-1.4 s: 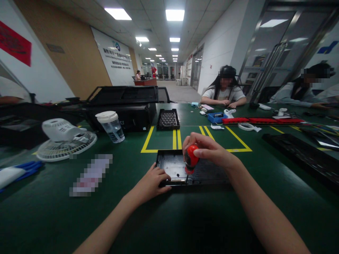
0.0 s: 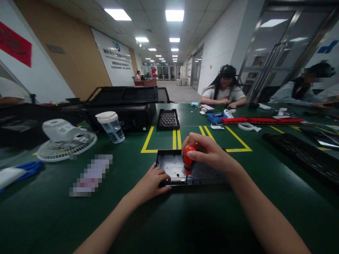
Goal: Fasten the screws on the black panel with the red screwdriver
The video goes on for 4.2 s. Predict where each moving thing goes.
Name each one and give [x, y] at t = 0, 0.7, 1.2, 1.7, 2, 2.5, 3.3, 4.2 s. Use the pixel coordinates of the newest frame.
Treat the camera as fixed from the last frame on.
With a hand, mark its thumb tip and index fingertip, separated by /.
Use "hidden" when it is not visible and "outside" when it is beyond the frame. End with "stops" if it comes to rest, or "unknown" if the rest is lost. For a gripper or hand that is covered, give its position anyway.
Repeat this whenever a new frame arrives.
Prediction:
right hand: [187, 154]/[191, 154] [183, 149]/[192, 150] [184, 142]/[193, 147] [183, 145]/[183, 144] [187, 144]/[176, 143] [190, 142]/[180, 153] [190, 146]/[181, 149] [189, 146]/[183, 146]

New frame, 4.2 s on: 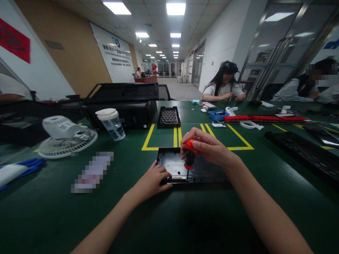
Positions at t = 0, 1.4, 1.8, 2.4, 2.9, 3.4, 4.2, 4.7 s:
right hand: [192, 143]/[187, 144] [193, 146]/[189, 143] [194, 147]/[194, 144] [193, 147]/[196, 144] [191, 145]/[198, 143] [189, 142]/[198, 142] [186, 140]/[197, 142] [189, 136]/[197, 136]

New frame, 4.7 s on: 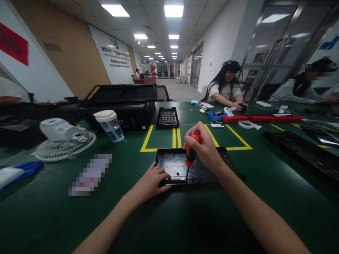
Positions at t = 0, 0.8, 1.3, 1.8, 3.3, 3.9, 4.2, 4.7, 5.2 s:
right hand: [186, 137]/[194, 137] [187, 148]/[192, 155] [195, 139]/[190, 150] [193, 139]/[186, 148] [193, 143]/[187, 145] [192, 142]/[190, 144] [192, 141]/[194, 145] [191, 137]/[199, 143] [191, 138]/[199, 144]

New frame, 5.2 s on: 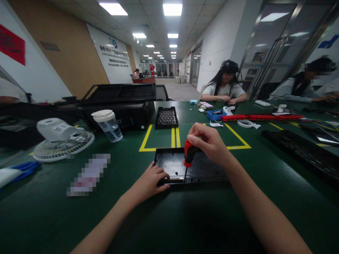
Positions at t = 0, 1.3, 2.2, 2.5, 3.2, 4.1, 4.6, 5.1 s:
right hand: [188, 137]/[197, 143] [191, 135]/[202, 143] [190, 137]/[196, 139] [189, 137]/[183, 140] [195, 137]/[194, 148] [192, 139]/[184, 141] [190, 141]/[183, 142] [190, 142]/[185, 140]

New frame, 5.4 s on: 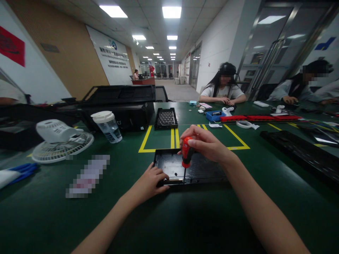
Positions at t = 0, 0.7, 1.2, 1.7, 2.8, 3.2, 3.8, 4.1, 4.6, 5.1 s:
right hand: [189, 142]/[185, 140] [188, 146]/[187, 142] [185, 146]/[191, 144] [183, 145]/[190, 144] [182, 140]/[193, 142] [183, 139]/[192, 141] [181, 145]/[180, 146] [179, 150]/[183, 155] [187, 143]/[183, 145] [185, 144]/[182, 145]

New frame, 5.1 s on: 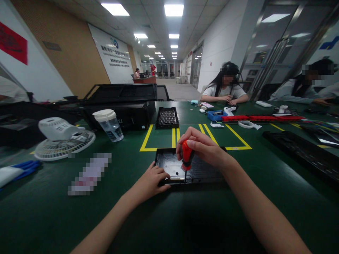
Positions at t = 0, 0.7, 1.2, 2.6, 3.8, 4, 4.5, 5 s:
right hand: [188, 143]/[185, 144] [186, 144]/[186, 144] [184, 147]/[187, 146] [183, 146]/[188, 145] [182, 142]/[191, 143] [183, 142]/[192, 143] [184, 139]/[195, 142] [185, 136]/[189, 137]

